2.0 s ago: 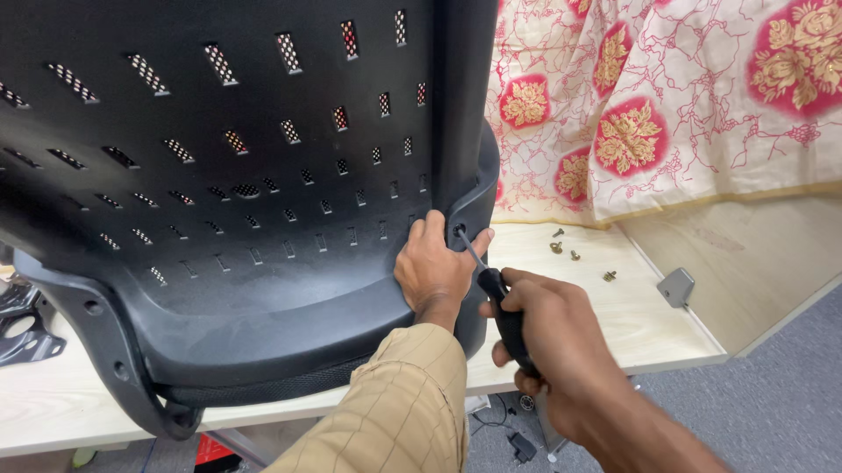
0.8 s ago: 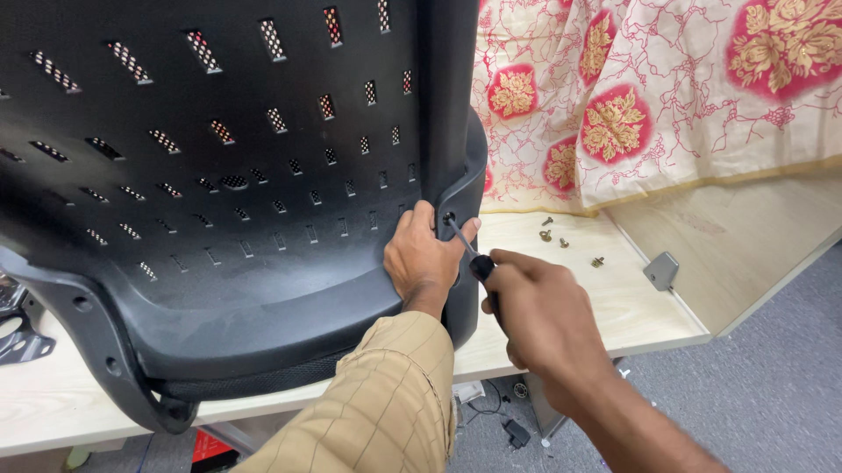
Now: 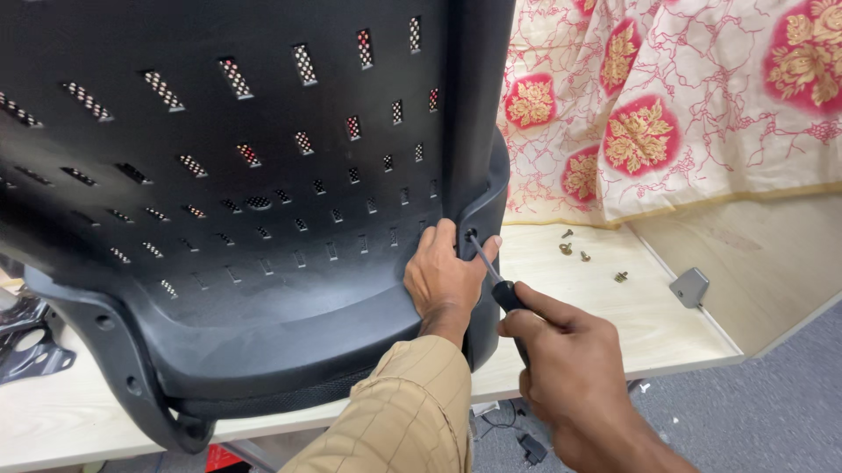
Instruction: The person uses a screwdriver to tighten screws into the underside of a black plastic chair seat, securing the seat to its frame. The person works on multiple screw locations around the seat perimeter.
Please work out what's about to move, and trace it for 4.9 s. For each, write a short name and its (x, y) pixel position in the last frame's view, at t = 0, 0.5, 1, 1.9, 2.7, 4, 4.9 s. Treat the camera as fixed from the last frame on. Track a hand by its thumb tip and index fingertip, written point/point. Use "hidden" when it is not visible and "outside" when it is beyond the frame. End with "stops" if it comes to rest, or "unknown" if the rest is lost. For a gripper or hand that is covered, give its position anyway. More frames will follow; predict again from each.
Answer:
black-handled screwdriver: (509, 300) (522, 304) (517, 299) (528, 299) (522, 302) (531, 295) (502, 298)
left hand: (496, 242)/(456, 243) (495, 243)/(455, 249) (497, 243)/(455, 249) (497, 244)/(454, 252) (492, 245)/(452, 251) (485, 257)/(452, 247) (500, 244)/(453, 245)
right hand: (504, 317)/(507, 289) (536, 294)/(520, 270) (527, 284)/(515, 290) (561, 290)/(518, 302) (535, 293)/(515, 272) (575, 283)/(534, 292) (508, 325)/(505, 288)

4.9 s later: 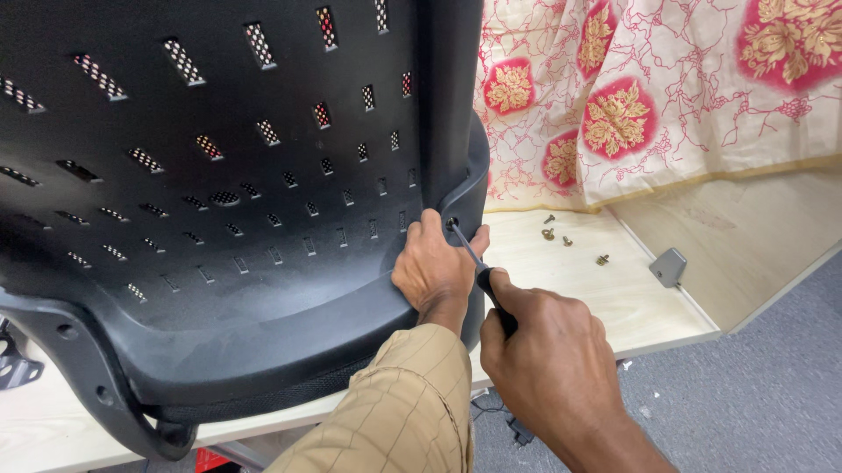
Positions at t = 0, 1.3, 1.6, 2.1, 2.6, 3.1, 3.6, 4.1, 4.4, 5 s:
black-handled screwdriver: (491, 286) (496, 274) (509, 272) (507, 268) (502, 280) (524, 283) (515, 273) (527, 289) (521, 282) (527, 288)
left hand: (488, 232)/(441, 234) (484, 239)/(439, 236) (478, 244)/(439, 233) (480, 250)/(439, 241) (467, 240)/(456, 250) (486, 238)/(503, 249) (488, 237)/(488, 246) (485, 234)/(488, 244) (489, 234)/(495, 245) (486, 236)/(488, 241)
right hand: (497, 313)/(494, 276) (496, 295)/(501, 280) (517, 270)/(514, 248) (518, 283)/(515, 260) (488, 296)/(499, 259) (567, 258)/(512, 271) (510, 295)/(512, 271) (562, 274)/(522, 286) (539, 283)/(525, 288) (558, 266)/(534, 278)

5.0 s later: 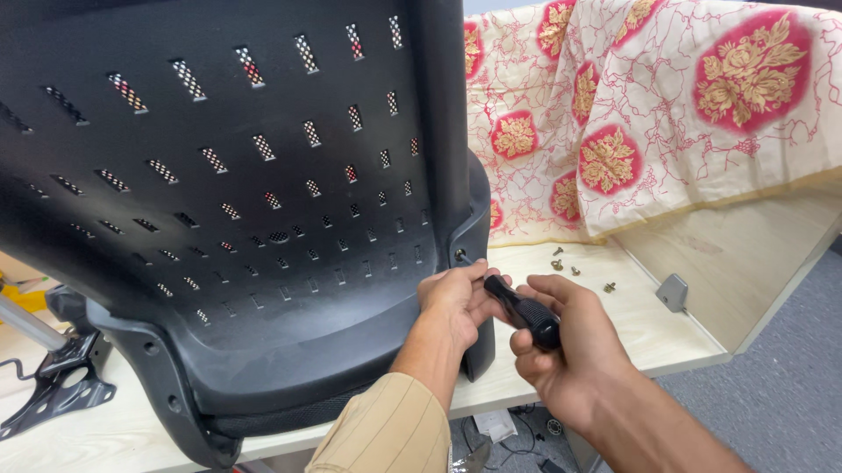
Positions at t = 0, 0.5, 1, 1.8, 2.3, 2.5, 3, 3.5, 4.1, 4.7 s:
black-handled screwdriver: (514, 302) (504, 289) (513, 295) (486, 301) (504, 313) (505, 314) (497, 314) (504, 320) (501, 325) (492, 315)
left hand: (482, 262)/(485, 266) (486, 260)/(489, 266) (483, 254)/(489, 260) (478, 255)/(488, 262) (473, 260)/(484, 265) (478, 267)/(486, 269) (482, 281)/(482, 278) (480, 278)/(482, 277) (482, 280)/(483, 280) (489, 284)/(485, 278)
right hand: (538, 281)/(520, 294) (505, 304)/(508, 281) (529, 276)/(505, 281) (486, 318)/(490, 310) (525, 301)/(497, 307) (514, 300)/(496, 307) (497, 334)/(508, 308) (516, 315)/(504, 315) (525, 316)/(495, 331) (489, 335)/(497, 301)

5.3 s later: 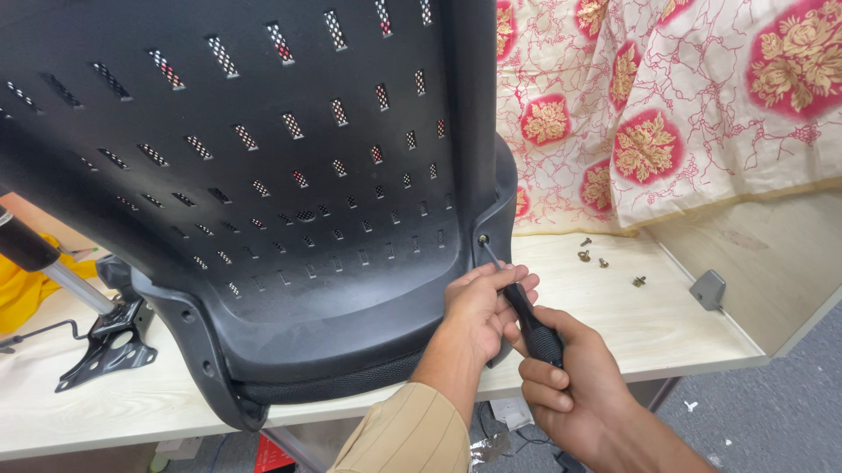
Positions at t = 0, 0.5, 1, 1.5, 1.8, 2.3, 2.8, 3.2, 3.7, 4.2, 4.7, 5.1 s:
black-handled screwdriver: (525, 311) (516, 300) (520, 303) (519, 303) (519, 307) (524, 301) (519, 293) (519, 303) (523, 310) (517, 303) (532, 305) (523, 302)
right hand: (542, 310)/(526, 327) (518, 324)/(529, 310) (527, 305)/(525, 304) (530, 303)/(527, 301) (535, 303)/(518, 315) (517, 318)/(537, 304) (523, 308)/(531, 307) (509, 322)/(532, 298) (536, 303)/(517, 319) (519, 324)/(532, 314) (558, 306)/(525, 316) (510, 318)/(533, 304)

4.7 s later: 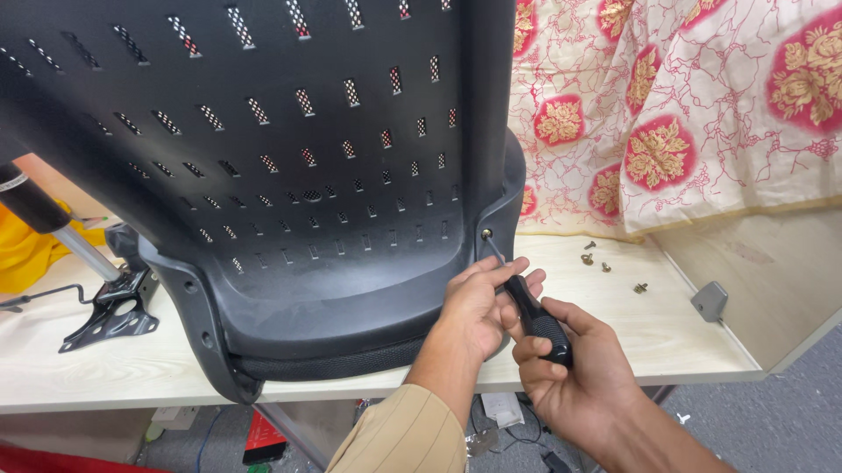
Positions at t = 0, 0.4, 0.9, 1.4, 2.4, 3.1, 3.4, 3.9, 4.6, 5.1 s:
black-handled screwdriver: (526, 302) (517, 298) (528, 300) (512, 295) (511, 300) (531, 315) (529, 316) (525, 314) (526, 321) (524, 354)
left hand: (513, 264)/(498, 257) (510, 267)/(496, 258) (508, 253)/(509, 249) (506, 253)/(504, 254) (497, 255)/(504, 256) (495, 256)/(498, 254) (499, 262)/(489, 253) (497, 259)/(486, 247) (498, 257)/(492, 242) (503, 297)/(499, 293)
right hand: (552, 304)/(519, 312) (502, 313)/(527, 300) (553, 289)/(521, 296) (497, 309)/(519, 287) (516, 293)/(520, 296) (538, 322)/(537, 322) (532, 322)/(536, 320) (528, 321)/(529, 323) (510, 333)/(531, 318) (521, 358)/(530, 360)

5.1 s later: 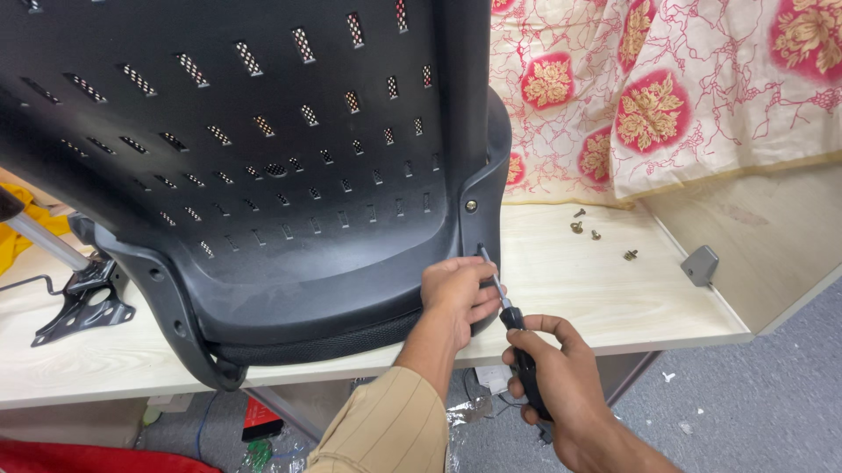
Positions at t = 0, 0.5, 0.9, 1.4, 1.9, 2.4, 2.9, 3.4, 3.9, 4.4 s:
black-handled screwdriver: (514, 327) (509, 335) (504, 331) (502, 330) (508, 324) (504, 325) (502, 323) (501, 317) (505, 319) (471, 334)
left hand: (491, 268)/(488, 264) (484, 277)/(485, 279) (489, 283)/(485, 281) (459, 252)/(450, 248) (475, 210)/(456, 167) (487, 217)/(453, 204) (490, 212)/(450, 208) (487, 218)/(453, 211) (472, 221)/(450, 209) (431, 243)/(439, 244)
right hand: (511, 333)/(520, 333) (509, 339)/(514, 340) (495, 337)/(512, 336) (523, 330)/(496, 334) (529, 315)/(509, 324) (519, 320)/(500, 342) (509, 317)/(500, 346) (497, 324)/(510, 316) (510, 323)/(507, 318) (475, 340)/(475, 335)

